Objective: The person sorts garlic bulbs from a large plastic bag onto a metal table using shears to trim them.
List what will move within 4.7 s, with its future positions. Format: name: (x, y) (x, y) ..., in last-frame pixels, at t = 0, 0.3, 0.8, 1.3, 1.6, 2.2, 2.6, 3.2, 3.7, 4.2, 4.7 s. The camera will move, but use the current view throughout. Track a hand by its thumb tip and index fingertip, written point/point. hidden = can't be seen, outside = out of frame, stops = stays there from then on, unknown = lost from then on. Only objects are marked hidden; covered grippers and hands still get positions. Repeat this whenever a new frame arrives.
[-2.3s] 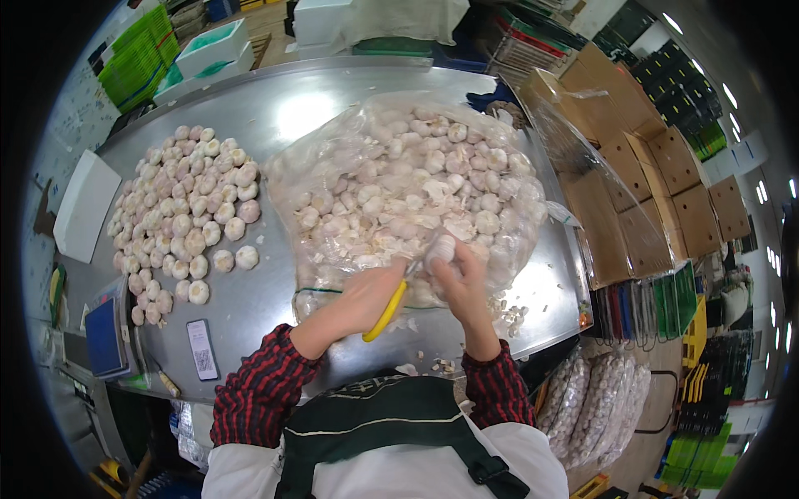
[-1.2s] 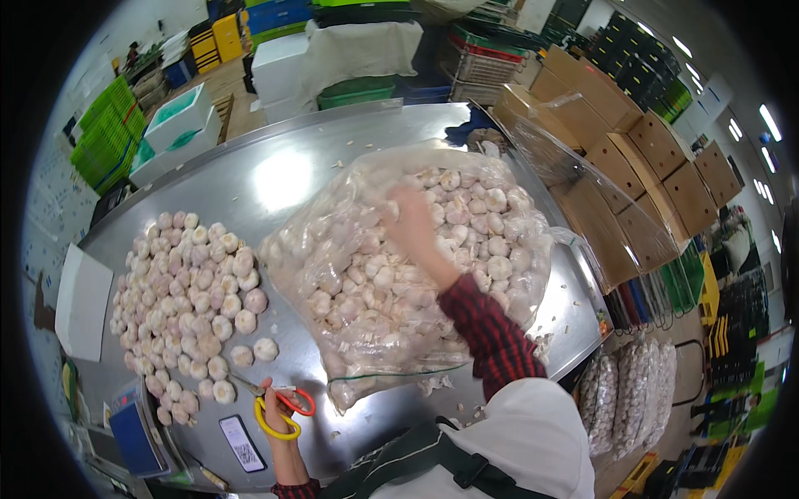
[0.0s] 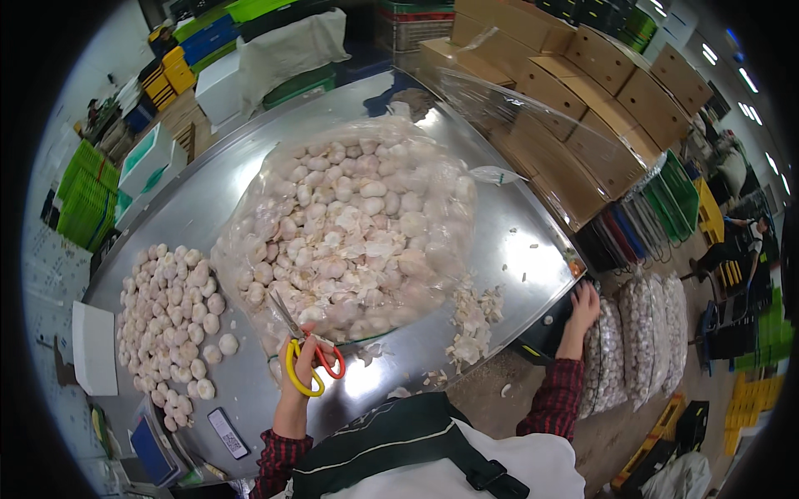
yellow and red handled shears: (303, 347) (287, 371) (287, 349) (300, 308) (315, 348) (338, 346) (298, 340) (298, 293) (301, 300) (336, 330) (280, 362)
garlic bulb: hidden hidden (379, 195) (331, 302) (331, 293) (359, 287) hidden hidden hidden hidden (309, 277)
garlic bulb: hidden hidden hidden hidden hidden hidden (340, 202) (315, 276) (326, 299) (354, 275) (290, 232)
left hand: (310, 337)/(312, 326) (289, 357)/(289, 346) (289, 335)/(287, 322) (318, 302)/(313, 286) (318, 343)/(306, 319) (350, 337)/(353, 343) (307, 332)/(311, 319) (316, 285)/(306, 270) (318, 297)/(314, 283) (341, 332)/(334, 318) (284, 355)/(292, 355)
right hand: (587, 287)/(585, 283) (407, 168)/(405, 155) (384, 206)/(383, 187) (332, 313)/(322, 266) (336, 292)/(326, 276) (355, 290)/(359, 274) (344, 223)/(330, 208) (325, 288)/(313, 252) (324, 316)/(314, 273) (346, 285)/(356, 261) (300, 222)/(271, 227)

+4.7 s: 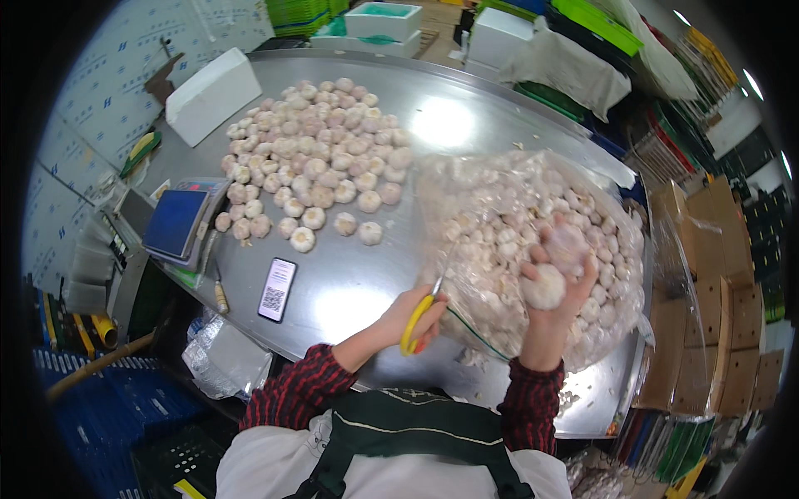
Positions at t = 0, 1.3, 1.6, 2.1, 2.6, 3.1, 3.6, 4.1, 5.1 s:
yellow and red handled shears: (428, 307) (427, 285) (501, 268) (525, 305) (518, 325) (481, 303) (534, 311) (510, 336) (481, 303)
garlic bulb: hidden (507, 252) (533, 274) (559, 319) (563, 470) hidden hidden hidden hidden
garlic bulb: hidden hidden hidden hidden hidden hidden (561, 321) (548, 343) (582, 320)
left hand: (442, 307)/(441, 311) (447, 283)/(447, 277) (520, 277)/(517, 255) (540, 320)/(552, 293) (530, 335)/(537, 321) (498, 308)/(502, 291) (551, 317)/(552, 307) (508, 340)/(525, 324) (496, 305)/(500, 298)
right hand: (582, 252)/(552, 224) (502, 257)/(520, 237) (523, 289)/(555, 263) (567, 331)/(583, 318) (572, 472)/(571, 467) (584, 316)/(581, 302) (550, 334)/(579, 305) (540, 364)/(541, 338) (589, 256)/(595, 244)

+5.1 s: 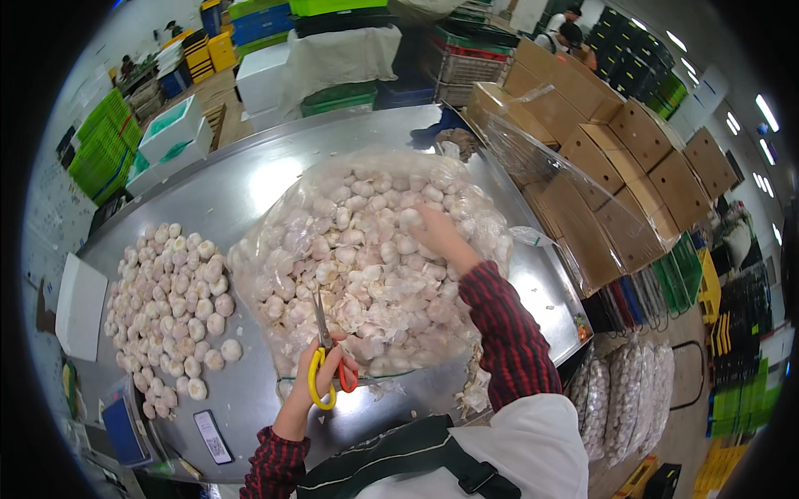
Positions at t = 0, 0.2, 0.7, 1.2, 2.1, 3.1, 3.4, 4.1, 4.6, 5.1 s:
yellow and red handled shears: (327, 354) (342, 350) (378, 361) (360, 341) (356, 328) (357, 341) (354, 357) (376, 361) (355, 336) (254, 375)
garlic bulb: (430, 301) (433, 292) (421, 357) (412, 364) hidden hidden (431, 386) (424, 375) (409, 348) (393, 319)
garlic bulb: (409, 221) (406, 260) (407, 320) (398, 322) (390, 328) (406, 335) (431, 334) (424, 330) (386, 340) (262, 353)
left hand: (339, 348)/(344, 336) (355, 349)/(359, 330) (381, 367)/(375, 348) (368, 340)/(373, 330) (365, 327)/(374, 317) (386, 336)/(380, 320) (370, 357)/(373, 332) (371, 353)/(372, 332) (381, 336)/(373, 325) (247, 348)/(267, 347)
right hand: (414, 225)/(413, 209) (411, 254)/(398, 253) (407, 317)/(400, 316) (398, 328)/(396, 302) (404, 331)/(406, 317) (395, 352)/(421, 314) (427, 345)/(415, 325) (410, 339)/(412, 323) (374, 354)/(383, 335) (385, 280)/(371, 283)

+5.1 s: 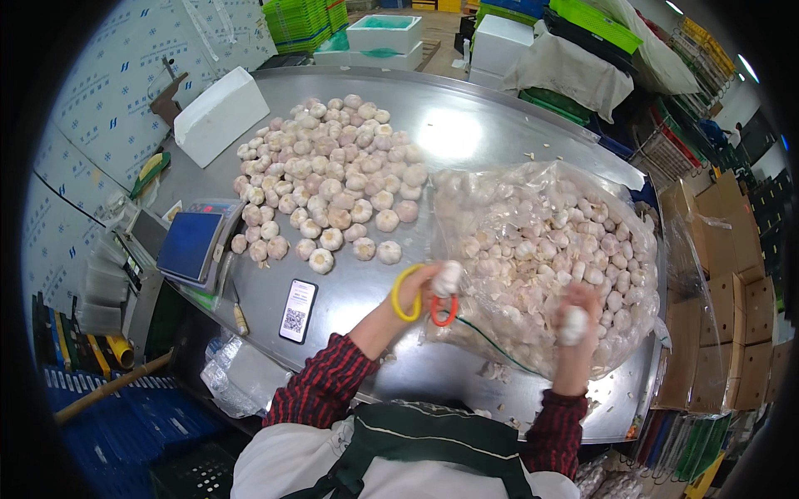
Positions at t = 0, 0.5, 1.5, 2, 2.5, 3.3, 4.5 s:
yellow and red handled shears: (422, 289) (293, 214) (534, 346) (518, 347) (501, 306) (526, 340) (404, 290)
garlic bulb: hidden hidden (577, 329) (561, 323) (567, 327) (578, 335) hidden
garlic bulb: hidden hidden hidden hidden (579, 270) (575, 318) (427, 281)
left hand: (436, 264)/(454, 275) (279, 199)/(289, 197) (538, 351)/(548, 336) (536, 343)/(527, 352) (518, 310)/(519, 305) (531, 348)/(524, 338) (412, 270)/(425, 273)
right hand: (589, 292)/(574, 286) (397, 210)/(395, 203) (592, 329)/(590, 311) (560, 324)/(575, 311) (574, 275)/(576, 258) (566, 324)/(585, 310) (433, 274)/(426, 268)

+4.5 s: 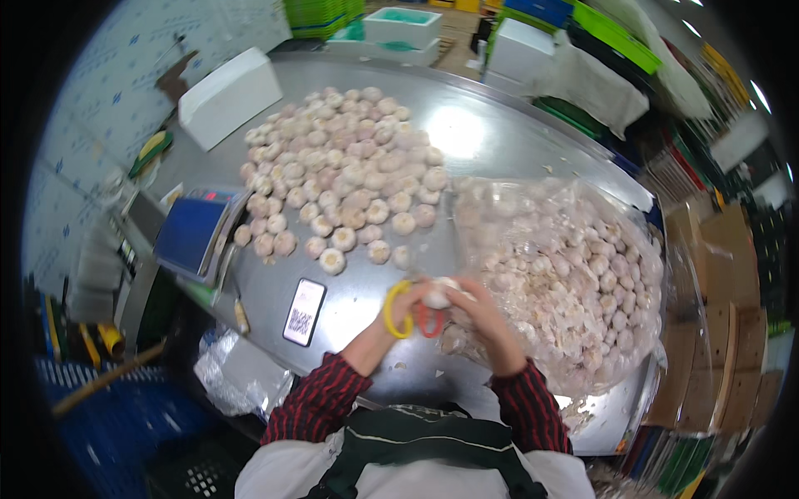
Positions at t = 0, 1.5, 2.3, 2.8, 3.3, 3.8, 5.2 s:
yellow and red handled shears: (413, 302) (567, 320) (539, 344) (516, 306) (545, 317) (524, 336) (284, 214)
garlic bulb: hidden (591, 327) (572, 311) hidden hidden hidden hidden
garlic bulb: hidden hidden hidden (590, 256) (585, 315) (564, 336) hidden
left hand: (422, 282)/(435, 284) (584, 329)/(584, 307) (556, 346)/(545, 352) (528, 313)/(528, 296) (544, 313)/(554, 298) (536, 344)/(526, 344) (271, 190)/(283, 192)
right hand: (446, 288)/(437, 280) (587, 326)/(611, 305) (570, 306)/(575, 304) (585, 261)/(596, 248) (587, 316)/(578, 306) (556, 342)/(563, 326) (418, 205)/(414, 193)

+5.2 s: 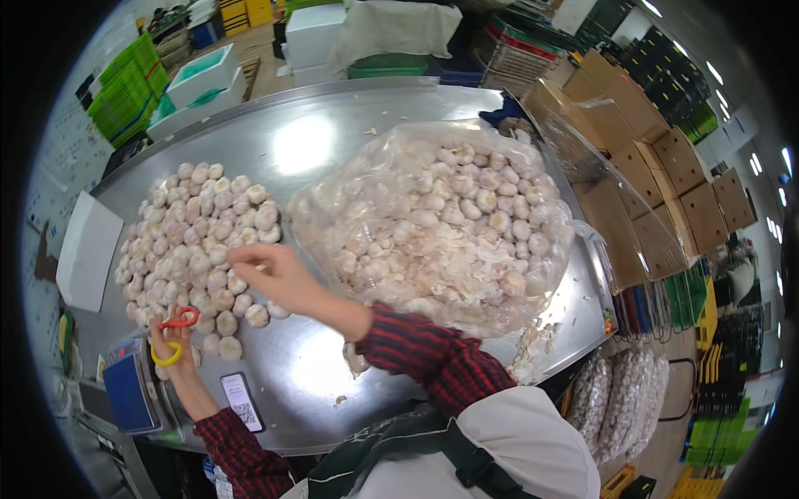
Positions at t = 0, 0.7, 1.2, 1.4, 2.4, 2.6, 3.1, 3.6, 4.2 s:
yellow and red handled shears: (172, 329) (387, 297) (448, 310) (443, 312) (415, 282) (420, 282) (426, 286) (390, 292) (262, 280)
garlic bulb: hidden (459, 230) (480, 265) (483, 273) (462, 255) (456, 261) (451, 279) (412, 273) hidden
left hand: (149, 319)/(162, 311) (405, 300)/(404, 277) (462, 316)/(454, 317) (460, 304)/(457, 309) (431, 262)/(430, 264) (441, 272)/(432, 256) (445, 278)/(440, 255) (410, 275)/(398, 256) (254, 253)/(258, 236)
right hand: (243, 268)/(236, 256) (463, 230)/(462, 218) (478, 274)/(478, 252) (475, 282)/(477, 260) (498, 228)/(476, 221) (470, 251)/(465, 238) (455, 264)/(458, 249) (445, 266)/(440, 247) (460, 214)/(459, 197)

